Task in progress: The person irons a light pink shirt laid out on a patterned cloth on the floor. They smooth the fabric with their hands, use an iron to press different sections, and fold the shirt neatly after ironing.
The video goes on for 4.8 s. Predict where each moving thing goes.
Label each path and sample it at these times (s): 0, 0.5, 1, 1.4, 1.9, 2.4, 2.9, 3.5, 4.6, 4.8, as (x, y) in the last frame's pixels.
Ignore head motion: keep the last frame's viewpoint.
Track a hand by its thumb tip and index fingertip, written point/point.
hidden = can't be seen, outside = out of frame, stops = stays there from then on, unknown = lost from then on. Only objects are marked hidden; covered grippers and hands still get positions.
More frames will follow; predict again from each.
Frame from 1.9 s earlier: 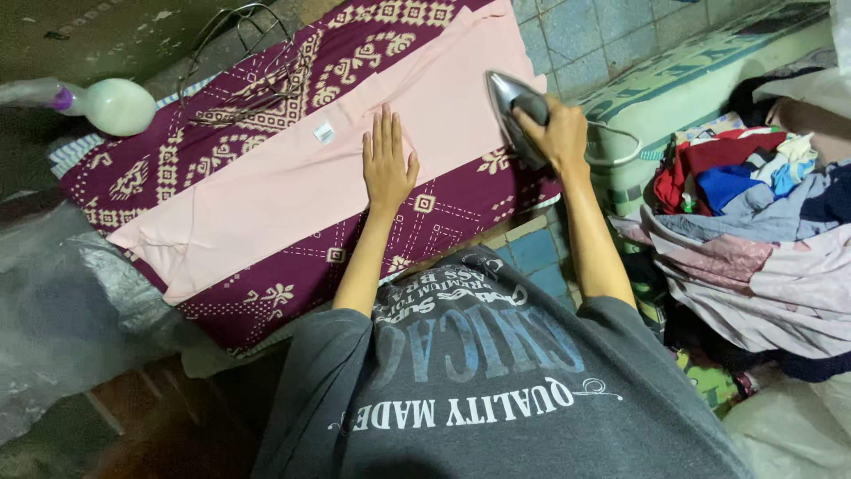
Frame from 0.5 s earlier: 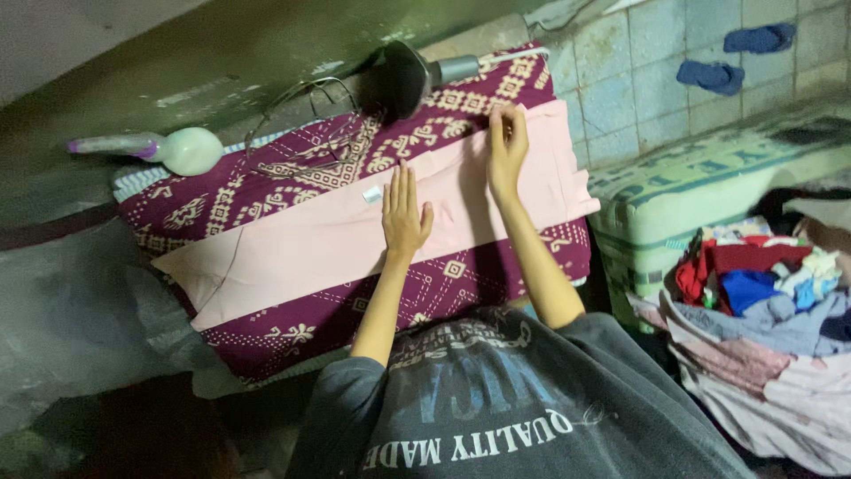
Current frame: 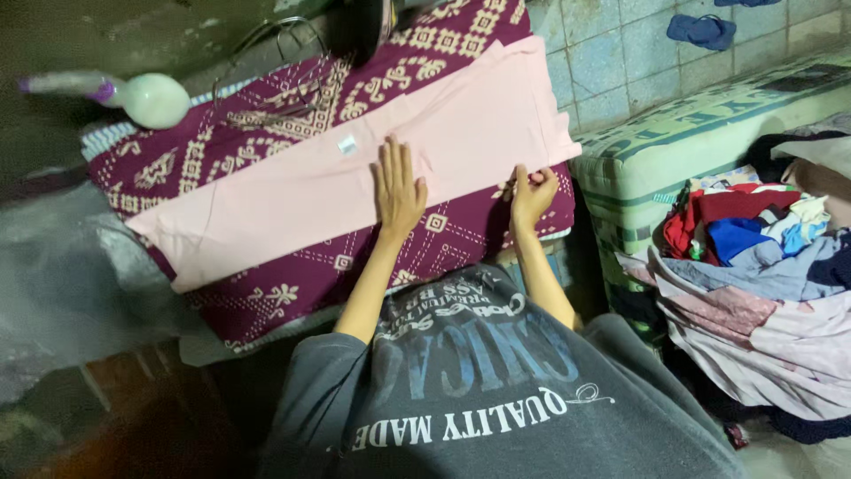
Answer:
light pink shirt: (366, 170) (366, 170) (325, 187) (320, 197) (338, 185) (350, 171) (329, 184) (352, 186) (352, 186) (359, 184)
left hand: (420, 177)/(401, 144) (436, 187)/(418, 158) (436, 175)/(432, 168) (381, 180)/(382, 168) (255, 234)/(259, 220) (235, 225)/(232, 218) (232, 234)/(202, 220) (313, 225)/(277, 198) (417, 195)/(397, 158) (442, 197)/(422, 160)
right hand: (521, 167)/(537, 170) (530, 139)/(529, 140) (442, 162)/(450, 153) (381, 191)/(380, 182) (351, 202)/(343, 205) (369, 187)/(366, 189) (379, 201)/(373, 211) (289, 198)/(305, 149) (511, 173)/(547, 153) (536, 159)/(571, 154)

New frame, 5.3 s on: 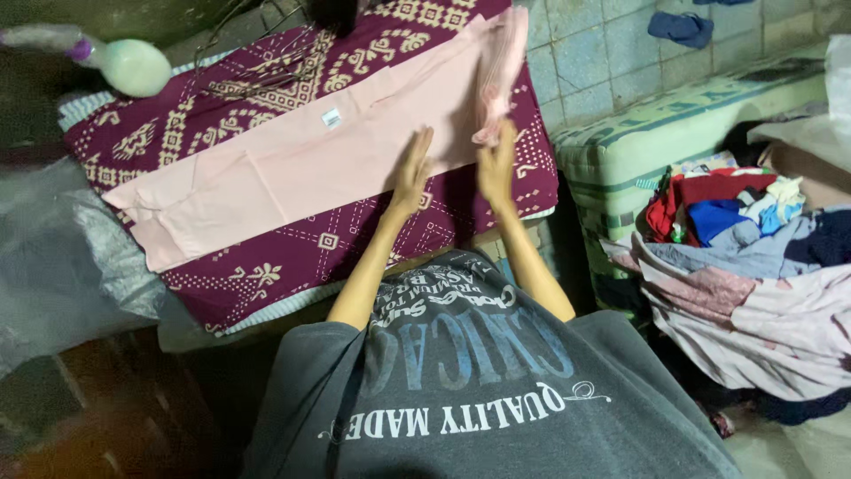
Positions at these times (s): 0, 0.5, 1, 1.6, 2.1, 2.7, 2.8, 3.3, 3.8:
light pink shirt: (332, 152) (276, 172) (273, 176) (265, 197) (247, 201) (239, 193) (243, 191) (246, 190) (242, 184)
left hand: (430, 160)/(416, 124) (365, 165)/(365, 148) (248, 212)/(251, 198) (245, 214)/(240, 201) (222, 227)/(216, 212) (204, 215)/(192, 207) (206, 215)/(191, 211) (197, 216)/(191, 211) (189, 211)/(180, 206)
right hand: (481, 137)/(489, 125) (398, 217)/(397, 218) (401, 181)/(385, 175) (393, 173)/(385, 169) (385, 177)/(378, 173) (397, 155)/(401, 159) (372, 145)/(380, 143) (358, 152)/(371, 157) (355, 182)/(368, 187)

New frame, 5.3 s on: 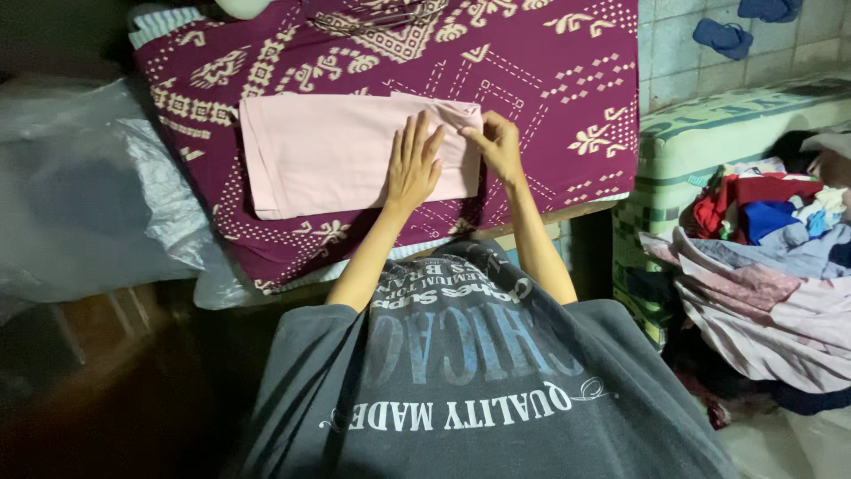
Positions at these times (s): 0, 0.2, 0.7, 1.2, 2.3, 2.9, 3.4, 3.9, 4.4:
light pink shirt: (359, 153) (356, 155) (364, 154) (365, 154) (376, 153) (366, 159) (377, 154) (384, 154) (433, 145)
left hand: (439, 161)/(439, 124) (433, 161)/(440, 131) (440, 151)/(437, 115) (445, 148)/(441, 132) (372, 111)/(363, 101) (407, 141)/(374, 105) (292, 140)/(240, 125) (408, 168)/(382, 137) (457, 171)/(443, 132)
right hand: (465, 129)/(468, 128) (458, 136)/(463, 110) (462, 127)/(466, 105) (472, 142)/(463, 124) (467, 108)/(489, 89) (440, 135)/(466, 93) (466, 143)/(490, 111) (495, 157)/(493, 165) (544, 135)/(558, 139)

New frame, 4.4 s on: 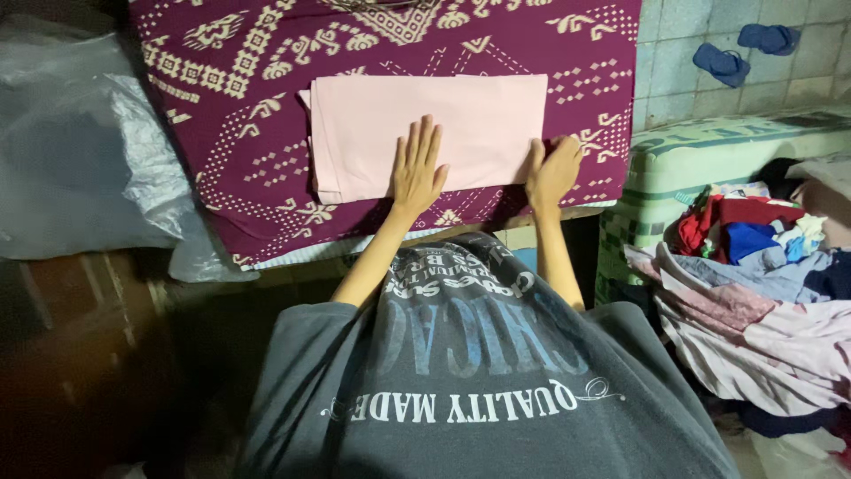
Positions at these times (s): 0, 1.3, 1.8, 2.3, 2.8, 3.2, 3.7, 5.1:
grey clothes iron: hidden outside (454, 99) (377, 120) (441, 135) (404, 132) (456, 151) (502, 155)
left hand: (448, 165)/(437, 124) (439, 120)/(431, 84) (374, 135)/(349, 102) (342, 164)/(307, 142) (343, 169)/(319, 142) (325, 172)/(297, 152) (347, 167)/(336, 173) (383, 145)/(368, 108)
right hand: (538, 137)/(552, 142) outside (449, 101)/(468, 74) (371, 122)/(361, 92) (426, 144)/(436, 124) (384, 145)/(394, 118) (442, 166)/(446, 147) (483, 173)/(497, 159)

